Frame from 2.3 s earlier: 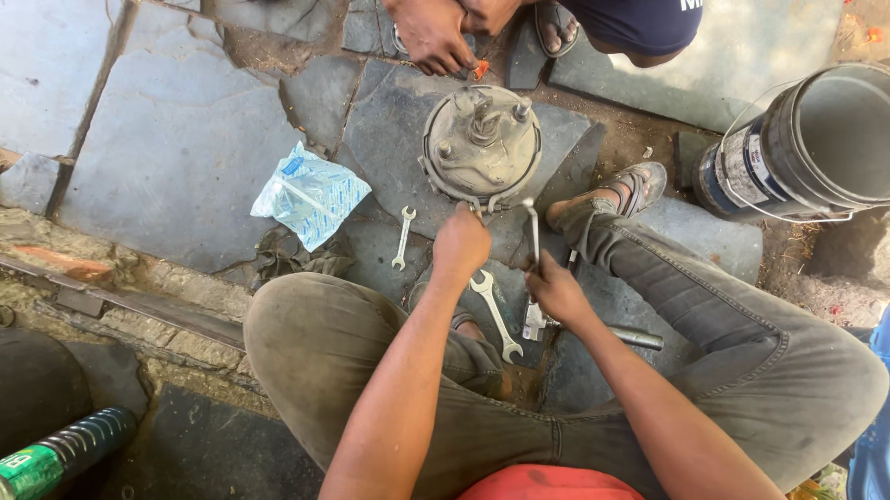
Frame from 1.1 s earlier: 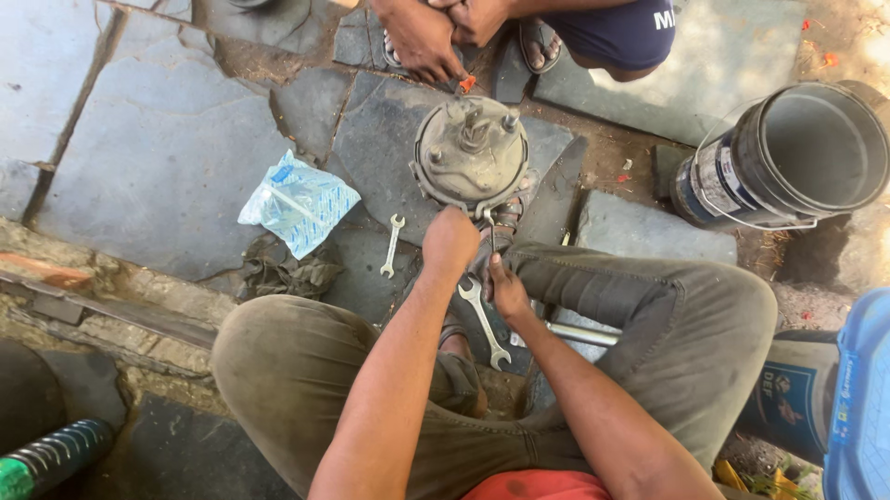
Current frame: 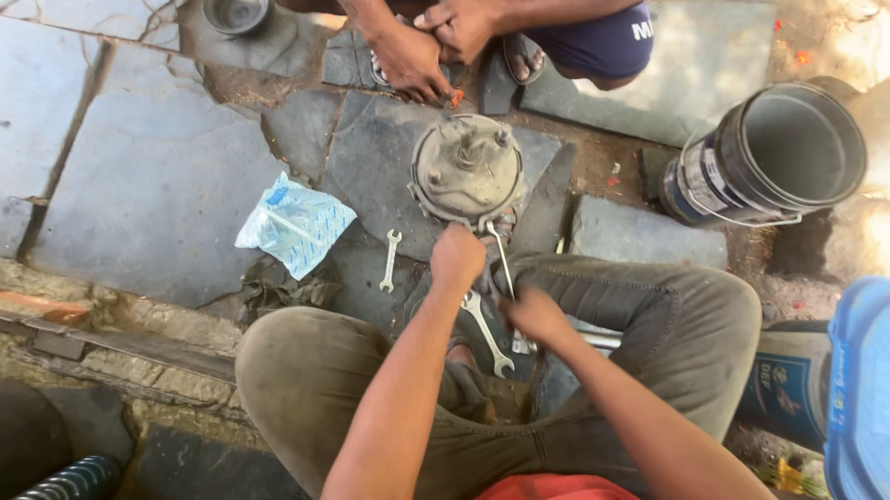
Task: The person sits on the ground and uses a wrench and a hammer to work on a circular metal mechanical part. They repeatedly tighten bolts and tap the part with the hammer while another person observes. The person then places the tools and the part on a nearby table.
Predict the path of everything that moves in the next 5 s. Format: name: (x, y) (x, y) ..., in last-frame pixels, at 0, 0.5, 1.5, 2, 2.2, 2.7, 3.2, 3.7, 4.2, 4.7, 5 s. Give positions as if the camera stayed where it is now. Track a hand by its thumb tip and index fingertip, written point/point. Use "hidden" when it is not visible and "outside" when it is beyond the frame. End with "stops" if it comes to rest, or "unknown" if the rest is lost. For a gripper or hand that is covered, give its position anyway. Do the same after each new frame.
long ring spanner: (503, 262) (510, 256) (498, 257) (498, 260) (537, 266) (464, 309) (270, 300) (336, 201) hidden hidden hidden
small open-ended spanner: (391, 261) (391, 261) (391, 261) (391, 261) (391, 261) (391, 261) (391, 261) (391, 261) (344, 313) (317, 303) (294, 312)
short combination spanner: hidden hidden hidden hidden (443, 256) (452, 281) (244, 278) hidden hidden hidden hidden
thin toothbrush-like tool: (560, 246) (560, 246) (560, 246) (560, 246) (560, 246) (560, 246) (560, 246) (560, 246) (560, 246) (560, 246) (545, 279)
left hand: (493, 242)/(463, 243) (497, 242)/(462, 240) (477, 233)/(462, 237) (482, 244)/(462, 247) (455, 261)/(451, 263) (458, 260)/(472, 280) (233, 233)/(262, 247) (347, 202)/(338, 201) (369, 237)/(366, 230) (375, 239)/(373, 235) (378, 259)/(362, 256)
right hand: (498, 306)/(505, 310) (504, 277)/(513, 268) (490, 272)/(498, 252) (497, 283)/(497, 280) (514, 291)/(516, 293) (507, 343)/(508, 320) (505, 344)/(510, 324) (471, 336)/(480, 326) (468, 335)/(485, 324) (531, 288)/(539, 281) (524, 271)/(537, 259)

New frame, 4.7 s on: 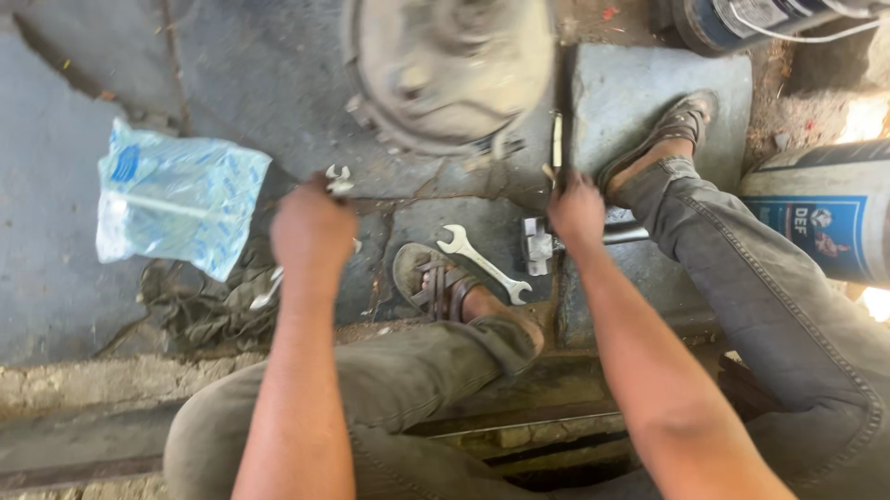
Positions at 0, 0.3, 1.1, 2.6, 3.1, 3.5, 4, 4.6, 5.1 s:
long ring spanner: hidden hidden (471, 267) outside hidden hidden hidden hidden hidden
small open-ended spanner: (275, 282) (251, 290) (454, 222) outside hidden hidden hidden hidden hidden
short combination spanner: hidden hidden (494, 270) outside hidden hidden hidden hidden hidden
large open-ended spanner: (484, 264) (484, 264) (484, 264) (484, 264) (484, 264) (484, 264) (454, 251) (442, 223) (514, 271)
metal-handled hammer: (584, 239) (584, 239) (584, 239) (584, 239) (584, 239) (584, 239) (532, 230) (531, 276) (588, 330)
thin toothbrush-like tool: (556, 150) (553, 142) (597, 230) outside hidden hidden hidden hidden hidden
left hand: (338, 195)/(330, 185) (338, 204)/(314, 204) (491, 250)/(498, 244) (477, 436)/(456, 397) (480, 279)/(472, 269) (463, 259)/(450, 249) (452, 239)/(452, 232) (443, 233)/(445, 229) (489, 254)/(463, 246)
right hand: (555, 188)/(563, 176) (536, 164)/(550, 143) (593, 258)/(583, 254) outside outside (576, 287)/(585, 255) (542, 238)/(537, 222) (511, 268)/(527, 250) (613, 322)/(602, 320)

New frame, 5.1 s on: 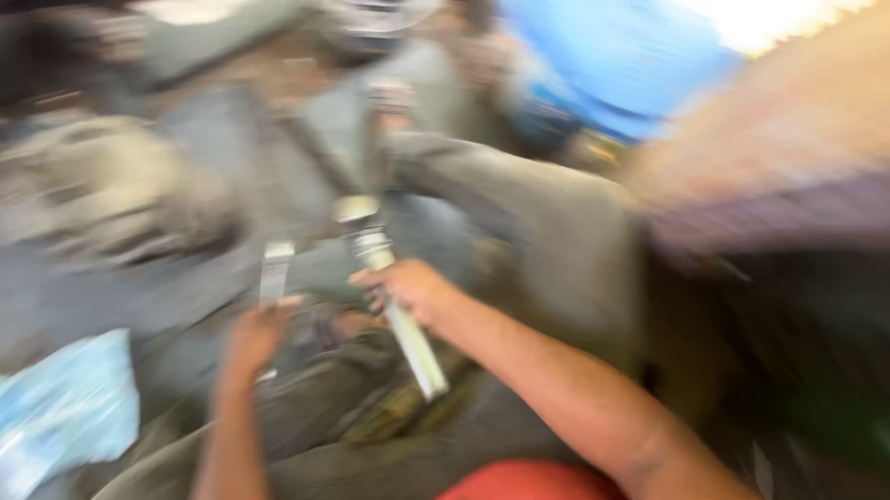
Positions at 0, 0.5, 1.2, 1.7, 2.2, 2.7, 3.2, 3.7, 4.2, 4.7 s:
large open-ended spanner: (271, 306) (415, 406) outside outside outside outside outside outside outside outside
metal-handled hammer: (392, 299) outside outside outside stops
right hand: (360, 286)/(372, 288) outside outside outside outside outside outside outside outside outside/(533, 495)

